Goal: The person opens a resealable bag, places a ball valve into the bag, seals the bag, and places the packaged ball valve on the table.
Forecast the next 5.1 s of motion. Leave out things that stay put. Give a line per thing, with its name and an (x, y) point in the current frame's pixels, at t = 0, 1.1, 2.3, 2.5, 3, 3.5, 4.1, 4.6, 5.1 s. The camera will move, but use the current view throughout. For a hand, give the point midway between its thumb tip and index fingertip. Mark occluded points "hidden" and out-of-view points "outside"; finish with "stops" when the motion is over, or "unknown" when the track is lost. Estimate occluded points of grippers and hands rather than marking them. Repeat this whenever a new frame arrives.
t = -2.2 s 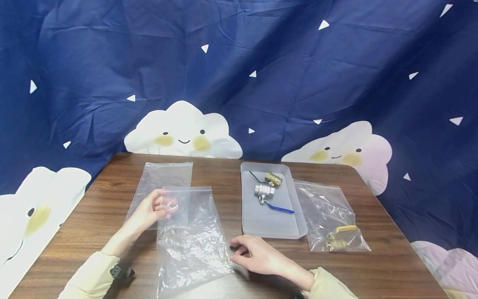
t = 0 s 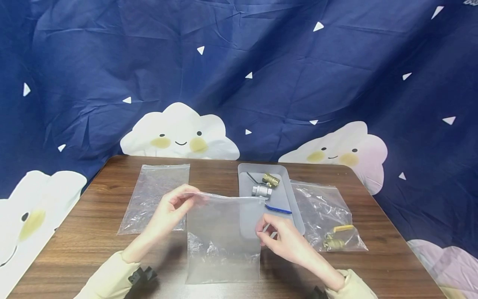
clear resealable plastic bag: (224, 238) (230, 251) (235, 254) (236, 254) (236, 256) (233, 257) stops
left hand: (205, 197) (218, 210) (229, 209) (229, 209) (238, 210) (241, 213) (243, 215) (246, 215) (247, 220)
right hand: (263, 235) (270, 215) (257, 218) (259, 216) (257, 212) (251, 214) stops

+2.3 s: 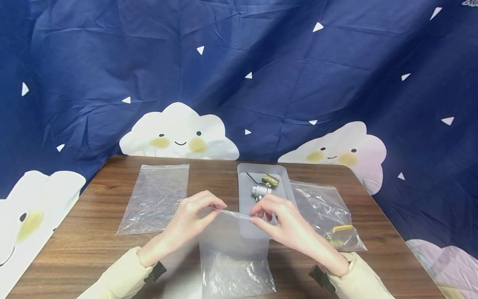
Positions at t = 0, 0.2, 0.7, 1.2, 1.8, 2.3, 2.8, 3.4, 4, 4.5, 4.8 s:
left hand: (228, 209) (229, 209) (238, 210) (240, 213) (242, 215) (246, 216) (246, 220) (241, 215) (243, 217) stops

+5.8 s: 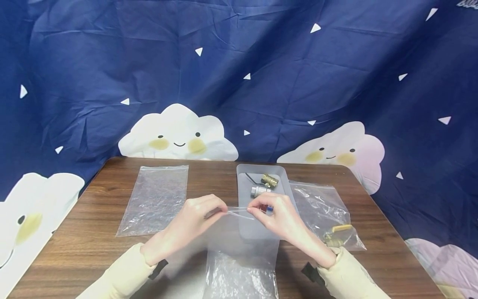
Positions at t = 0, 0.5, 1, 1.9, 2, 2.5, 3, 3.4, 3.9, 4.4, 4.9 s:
clear resealable plastic bag: (242, 255) (241, 254) (243, 252) (240, 253) (240, 252) (239, 254) (234, 256) (228, 256) (231, 248) (228, 246) (227, 247)
left hand: (232, 213) (232, 215) (234, 217) (237, 218) (236, 214) (233, 213) (233, 218) (229, 217) (228, 218) (225, 217) (226, 222)
right hand: (254, 210) (255, 206) (253, 207) (250, 210) (248, 214) (252, 213) (255, 219) stops

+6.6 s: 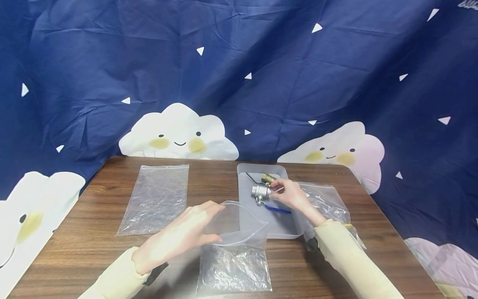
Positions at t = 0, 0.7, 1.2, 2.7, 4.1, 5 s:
silver ball valve with blue handle: (261, 192) (261, 192) (261, 192) (259, 192) (246, 195) (240, 210)
right hand: (276, 191) (274, 192) (273, 193) (272, 190) (260, 192) (251, 205)

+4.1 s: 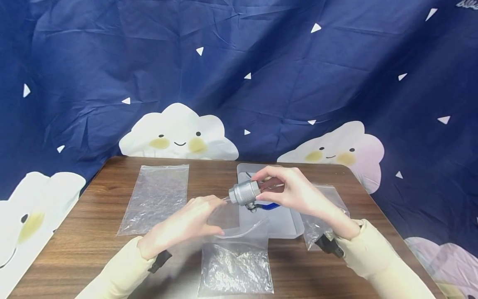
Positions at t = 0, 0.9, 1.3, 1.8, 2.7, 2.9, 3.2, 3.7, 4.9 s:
silver ball valve with blue handle: (245, 194) (239, 209) (239, 216) (237, 221) (237, 232) (237, 236) (236, 243) stops
right hand: (259, 191) (250, 205) (248, 212) (245, 218) (249, 234) (248, 238) (245, 239) (255, 219) (271, 234)

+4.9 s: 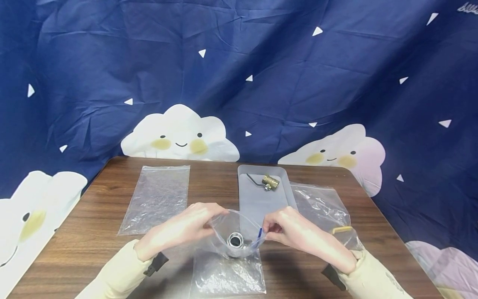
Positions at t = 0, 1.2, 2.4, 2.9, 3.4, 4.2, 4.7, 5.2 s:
clear resealable plastic bag: (231, 253) (231, 245) (235, 230) (236, 226) (235, 228) (237, 230) stops
silver ball valve with blue handle: (236, 243) (235, 263) (238, 258) (241, 252) stops
left hand: (227, 222) (214, 210) (211, 197) (219, 195) (218, 197) (230, 200) (233, 203) (233, 204)
right hand: (271, 236) (281, 215) (287, 204) (285, 200) (281, 201) (274, 204) (270, 207) (271, 208)

